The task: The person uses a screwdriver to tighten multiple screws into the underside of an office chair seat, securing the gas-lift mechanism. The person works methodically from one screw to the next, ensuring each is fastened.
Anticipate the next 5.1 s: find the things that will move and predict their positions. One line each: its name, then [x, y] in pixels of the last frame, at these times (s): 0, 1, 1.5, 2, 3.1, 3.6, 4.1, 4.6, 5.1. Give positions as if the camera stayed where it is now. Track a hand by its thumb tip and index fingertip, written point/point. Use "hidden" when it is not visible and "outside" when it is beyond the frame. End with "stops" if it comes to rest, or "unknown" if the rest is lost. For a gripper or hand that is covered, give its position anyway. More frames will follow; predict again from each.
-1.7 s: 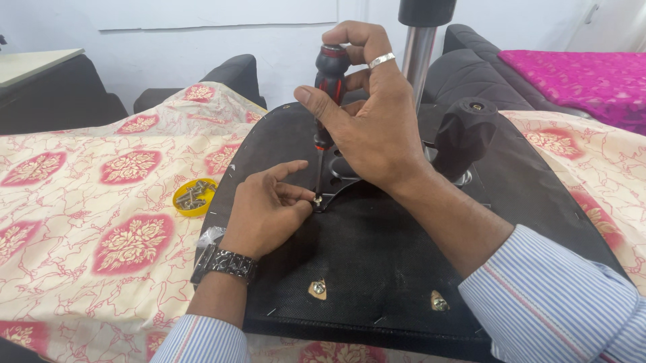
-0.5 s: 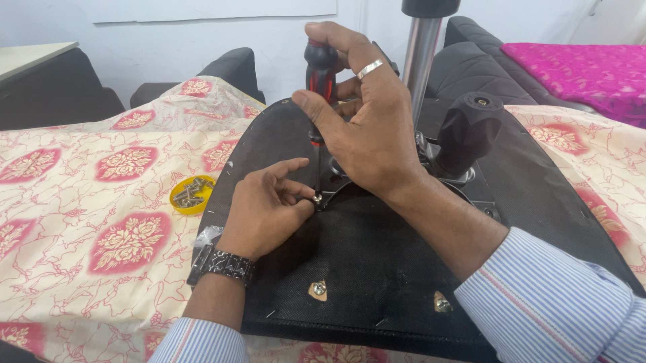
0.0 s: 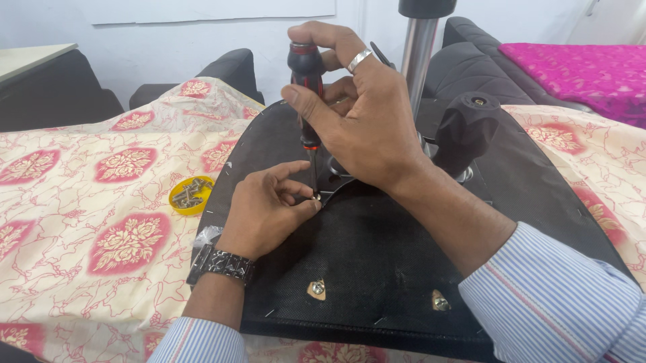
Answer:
right hand: [291, 94]/[299, 33] [289, 98]/[309, 40] [286, 95]/[315, 36] [309, 86]/[312, 33] [307, 80]/[318, 27] [304, 90]/[316, 31] [308, 84]/[308, 35] [293, 97]/[310, 40] [295, 96]/[314, 35]

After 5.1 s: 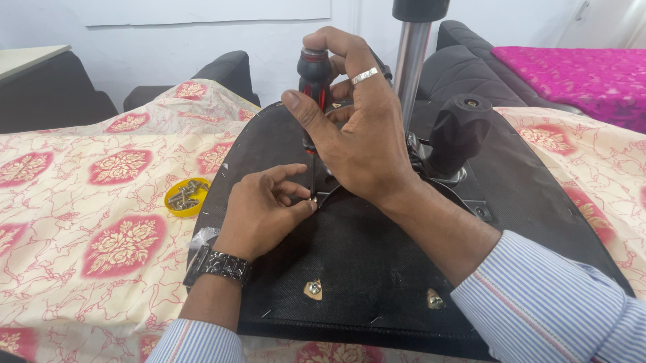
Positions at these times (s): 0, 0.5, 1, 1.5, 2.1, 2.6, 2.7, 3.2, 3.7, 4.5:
right hand: [291, 100]/[310, 40] [308, 92]/[316, 36] [316, 92]/[323, 37] [304, 89]/[313, 42] [290, 105]/[313, 48] [292, 99]/[315, 44] [309, 92]/[318, 38] [309, 92]/[313, 47] stops

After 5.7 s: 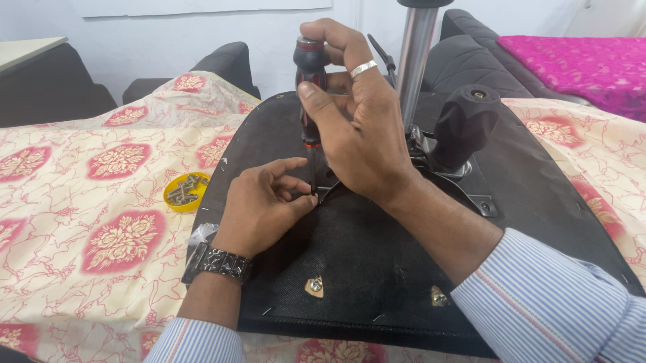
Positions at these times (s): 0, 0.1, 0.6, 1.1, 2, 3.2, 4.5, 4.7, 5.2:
left hand: [310, 201]/[302, 162] [310, 201]/[302, 164] [309, 202]/[302, 163] [308, 201]/[301, 164] [299, 200]/[297, 157] stops
right hand: [304, 87]/[309, 29] [296, 85]/[304, 25] [287, 100]/[307, 41] [300, 87]/[303, 35] [299, 85]/[301, 28] [290, 88]/[294, 28] [291, 94]/[285, 36] [276, 95]/[284, 41] [280, 93]/[295, 37]

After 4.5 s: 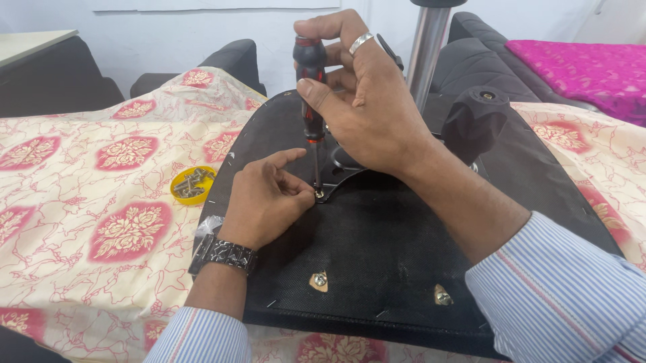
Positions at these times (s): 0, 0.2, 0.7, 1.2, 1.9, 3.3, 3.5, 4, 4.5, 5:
black and red screwdriver: [313, 109] [313, 110] [321, 108] [318, 110] [316, 113] [319, 110] [380, 88] [345, 197] [382, 213] [383, 214]
left hand: [305, 196]/[302, 152] [306, 197]/[301, 151] [306, 196]/[302, 153] [306, 196]/[302, 152] [303, 195]/[301, 152] [299, 190]/[296, 148] [271, 174]/[262, 142] [170, 198]/[164, 190] [168, 195]/[172, 182] [194, 192]/[191, 183]
right hand: [305, 88]/[302, 29] [289, 88]/[300, 35] [294, 87]/[311, 31] [306, 88]/[314, 35] [287, 97]/[310, 37] [300, 85]/[325, 38] [379, 22]/[407, 9] [314, 207]/[323, 178] [320, 200]/[317, 192] [318, 201]/[316, 192]

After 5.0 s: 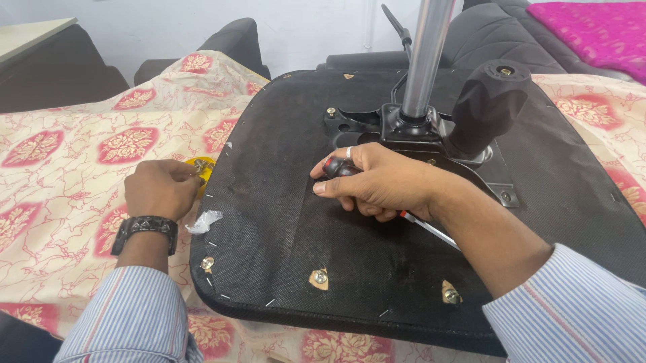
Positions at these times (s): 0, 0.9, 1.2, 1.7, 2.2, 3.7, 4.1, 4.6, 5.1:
black and red screwdriver: [389, 202] [390, 202] [388, 203] [388, 206] [399, 214] outside outside [642, 219] [626, 211]
silver screw: hidden hidden hidden hidden [259, 114] [564, 202] [616, 179] [540, 194] [528, 188]
left hand: [194, 180]/[191, 171] [216, 166]/[207, 164] [217, 170]/[215, 164] [206, 169]/[201, 168] [258, 121]/[254, 116] [472, 101]/[443, 81] [510, 170]/[519, 161] [515, 205]/[512, 198] [505, 202]/[504, 200]
right hand: [318, 190]/[317, 180] [319, 190]/[318, 182] [317, 189]/[318, 180] [314, 190]/[318, 182] [327, 195]/[320, 185] [581, 195]/[578, 187] [635, 180]/[636, 164] [547, 186]/[553, 174] [535, 178]/[539, 169]

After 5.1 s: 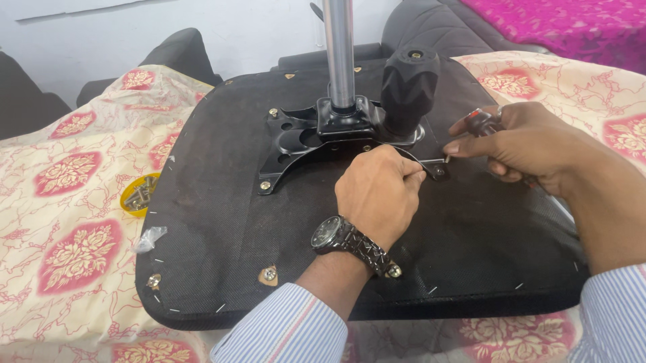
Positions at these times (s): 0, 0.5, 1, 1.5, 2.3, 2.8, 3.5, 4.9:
black and red screwdriver: [525, 167] [518, 165] [483, 133] [464, 139] [456, 133] [453, 135] [453, 140] [493, 60]
silver screw: [446, 158] [446, 157] [442, 164] [441, 170] [444, 169] [443, 172] [438, 173] [441, 159]
left hand: [421, 174]/[421, 172] [420, 172]/[418, 175] [419, 171]/[418, 171] [424, 178]/[417, 174] [428, 177]/[423, 172] [429, 179]/[425, 170] [430, 185]/[424, 176] [448, 165]/[439, 159]
right hand: [447, 148]/[455, 139] [446, 146]/[453, 136] [436, 156]/[444, 146] [436, 164]/[459, 152] [441, 158]/[472, 151] [441, 158]/[472, 151] [430, 153]/[471, 158] [492, 19]/[516, 9]

